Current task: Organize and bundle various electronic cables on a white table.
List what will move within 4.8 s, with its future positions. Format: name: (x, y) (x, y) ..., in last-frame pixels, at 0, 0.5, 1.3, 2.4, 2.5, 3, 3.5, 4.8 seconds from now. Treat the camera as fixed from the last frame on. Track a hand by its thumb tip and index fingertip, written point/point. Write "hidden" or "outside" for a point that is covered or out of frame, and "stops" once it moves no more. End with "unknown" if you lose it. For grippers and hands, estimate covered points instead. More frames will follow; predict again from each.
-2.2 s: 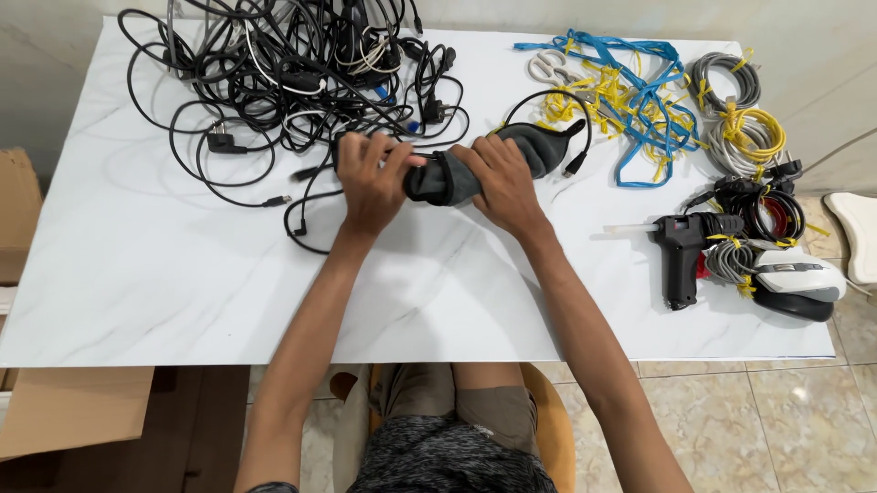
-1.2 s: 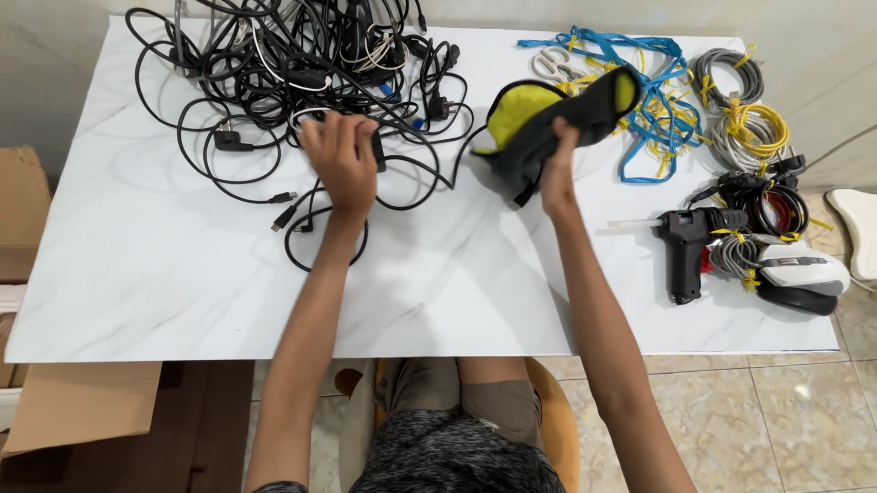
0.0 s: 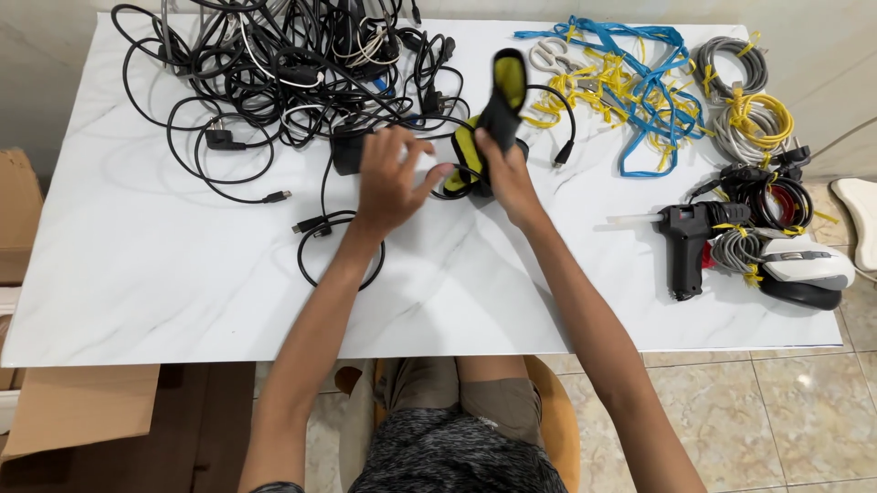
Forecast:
gray and yellow cleaning cloth: (493, 126) (578, 101) (479, 161) (467, 145) (479, 152) (461, 162) (452, 175) (501, 142)
black HDMI cable: (428, 137) (416, 121) (433, 140) (422, 143) (409, 138) (416, 129) (361, 118) (419, 124)
left hand: (440, 157)/(417, 148) (408, 130)/(416, 148) (427, 146)/(423, 153) (421, 143)/(413, 160) (428, 153)/(423, 170) (414, 145)/(425, 131) (351, 108)/(349, 104) (421, 135)/(413, 111)
right hand: (484, 136)/(476, 141) (602, 116)/(586, 106) (497, 135)/(478, 146) (469, 159)/(471, 131) (476, 158)/(473, 149) (465, 158)/(456, 174) (454, 169)/(454, 185) (519, 133)/(512, 149)

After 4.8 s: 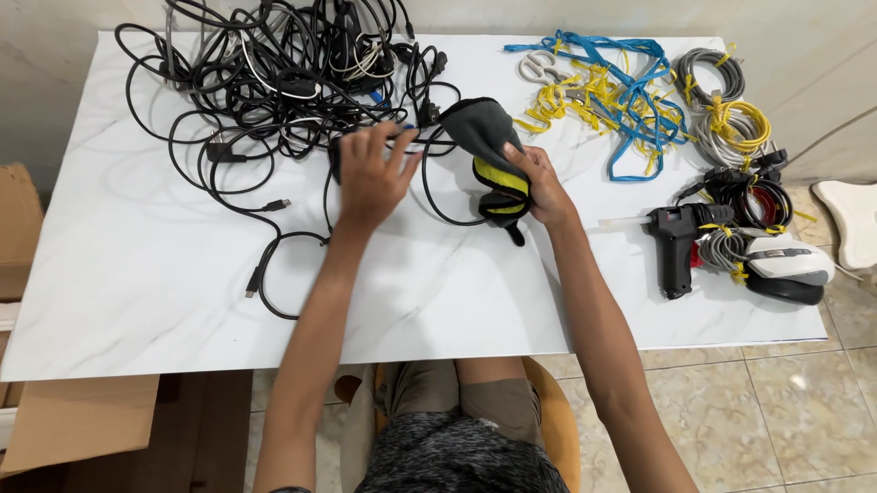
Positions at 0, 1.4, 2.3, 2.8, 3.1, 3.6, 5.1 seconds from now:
gray and yellow cleaning cloth: (491, 156) (560, 132) (492, 136) (467, 159) (467, 162) (523, 153) (565, 143)
black HDMI cable: (411, 141) (303, 97) (427, 196) (448, 182) (454, 180) (466, 185) (456, 183)
left hand: (413, 152)/(405, 129) (291, 106)/(289, 113) (466, 190)/(455, 189) (454, 177)/(447, 186) (460, 182)/(452, 192) (458, 192)/(442, 201) (409, 201)/(413, 212)
right hand: (507, 147)/(502, 162) (584, 116)/(565, 131) (523, 136)/(493, 135) (475, 150)/(442, 152) (474, 149)/(458, 161) (552, 119)/(529, 131) (609, 121)/(569, 105)

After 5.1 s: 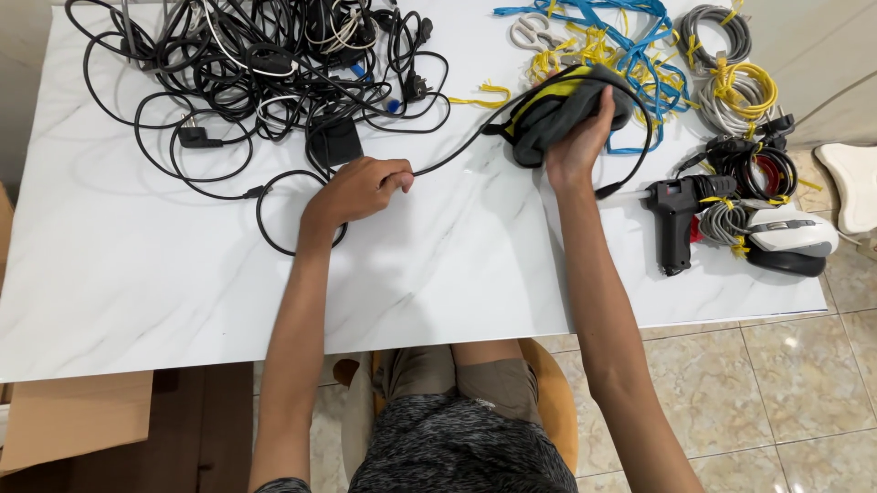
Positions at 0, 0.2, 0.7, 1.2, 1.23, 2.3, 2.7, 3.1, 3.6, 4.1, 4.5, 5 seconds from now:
gray and yellow cleaning cloth: (562, 112) (532, 113) (478, 128) (509, 119) (511, 119) (492, 126) (504, 126) (499, 126) (509, 117) (505, 118) (485, 132) (490, 133)
black HDMI cable: (447, 159) (442, 164) (438, 165) (432, 156) (431, 156) (448, 153) (438, 149) (446, 148) (436, 117) (446, 131) (444, 144) (442, 148)
left hand: (397, 179)/(402, 191) (402, 177)/(402, 189) (430, 171)/(418, 186) (429, 158)/(412, 162) (425, 157)/(409, 166) (447, 156)/(432, 152) (436, 151)/(414, 155) (441, 148)/(419, 150) (403, 130)/(399, 149) (413, 143)/(407, 161) (440, 157)/(432, 165) (434, 159)/(422, 166)
right hand: (610, 87)/(567, 70) (557, 98)/(523, 76) (477, 124)/(463, 123) (528, 96)/(504, 113) (534, 95)/(511, 111) (509, 107)/(486, 123) (523, 105)/(499, 115) (519, 104)/(495, 116) (533, 98)/(505, 105) (541, 99)/(504, 88) (495, 119)/(475, 112) (500, 117)/(474, 112)

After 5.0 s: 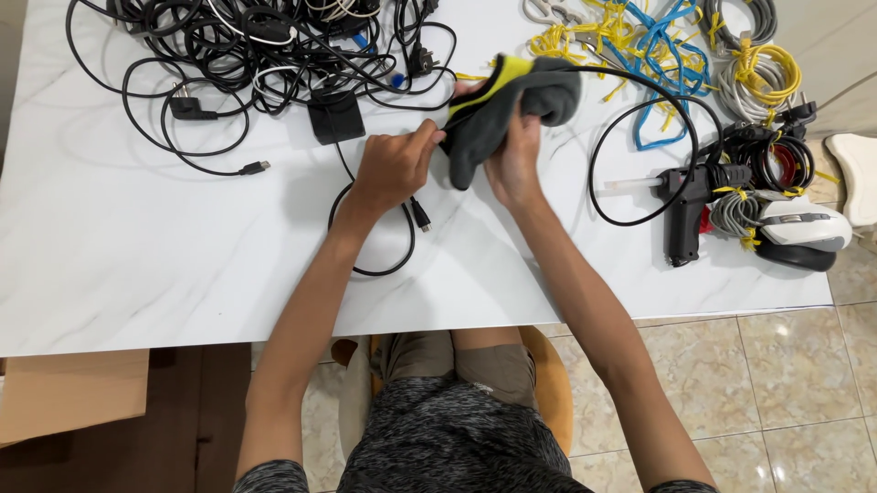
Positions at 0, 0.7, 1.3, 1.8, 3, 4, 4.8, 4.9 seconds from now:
gray and yellow cleaning cloth: (502, 110) (485, 117) (505, 111) (550, 99) (499, 103) (460, 136) (488, 112) (483, 114)
black HDMI cable: (449, 123) (529, 57) (564, 56) (606, 52) (570, 74) (542, 66) (561, 62) (557, 59)
left hand: (441, 135)/(428, 142) (437, 137)/(433, 135) (428, 140)/(425, 147) (416, 138)/(402, 147) (429, 132)/(422, 133) (414, 123)/(409, 141) (373, 95)/(407, 108) (393, 109)/(421, 125)
right hand: (513, 92)/(486, 85) (492, 98)/(461, 104) (525, 90)/(492, 76) (578, 72)/(544, 52) (546, 69)/(471, 68) (440, 149)/(437, 138) (480, 105)/(476, 91) (463, 119)/(460, 102)

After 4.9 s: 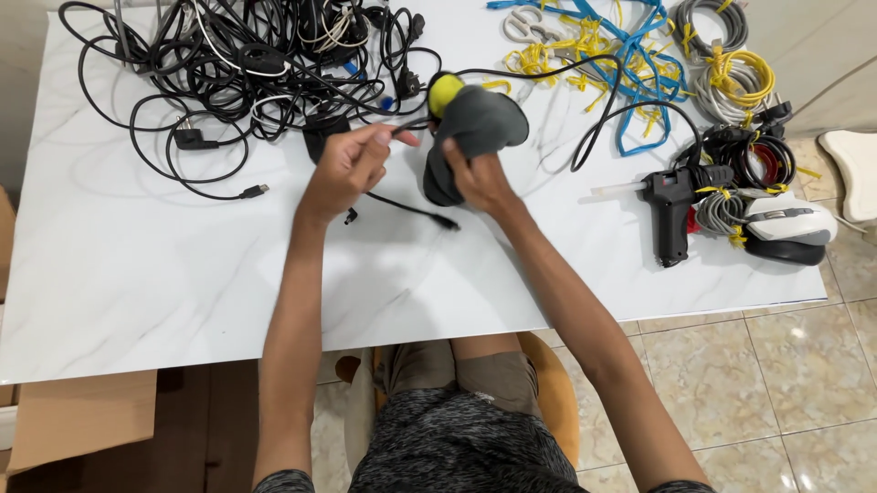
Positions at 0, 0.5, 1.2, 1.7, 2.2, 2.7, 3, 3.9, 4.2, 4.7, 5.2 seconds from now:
gray and yellow cleaning cloth: (471, 131) (454, 145) (516, 115) (432, 86) (294, 82) stops
black HDMI cable: (534, 77) (527, 74) (554, 66) (542, 70) (534, 68) (508, 67) (506, 61) (471, 107) (454, 150) (449, 171) (447, 201)
left hand: (383, 130)/(411, 144) (407, 157)/(405, 174) (331, 110)/(355, 130) (371, 120)/(381, 157) (381, 124)/(398, 155) (394, 134)/(409, 142) (431, 147)/(441, 166) (420, 135)/(441, 142) (397, 122)/(437, 167) (434, 167)/(420, 195) (436, 205)/(417, 216)
right hand: (452, 137)/(450, 122) (429, 173)/(421, 164) (488, 121)/(486, 106) (398, 53)/(416, 33) (454, 80)/(443, 69) (483, 166)/(474, 156) (491, 121)/(480, 120) (471, 146)/(457, 126) (464, 163)/(436, 135) (452, 179)/(442, 120) (453, 196)/(423, 138)

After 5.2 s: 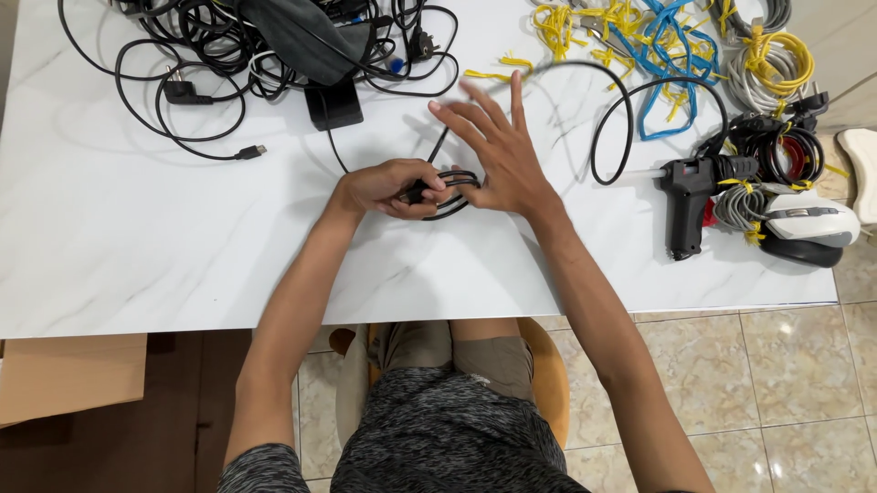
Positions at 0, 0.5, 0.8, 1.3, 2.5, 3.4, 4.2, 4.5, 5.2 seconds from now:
black HDMI cable: (452, 178) (460, 140) (465, 144) (452, 120) (427, 139) (273, 75) (404, 100) (419, 123) (430, 182)
left hand: (440, 181)/(420, 192) (419, 124)/(417, 144) (424, 122)/(451, 145) (389, 81)/(401, 119) (442, 125)/(433, 122) (145, 64)/(170, 8) (429, 109)/(419, 99) (443, 145)/(429, 154) (424, 162)/(390, 189)
right hand: (459, 173)/(432, 108) (466, 122)/(465, 133) (476, 118)/(470, 128) (461, 127)/(473, 108) (449, 184)/(456, 179) (479, 128)/(483, 117) (477, 144)/(473, 141) (495, 119)/(504, 113) (449, 178)/(442, 130)

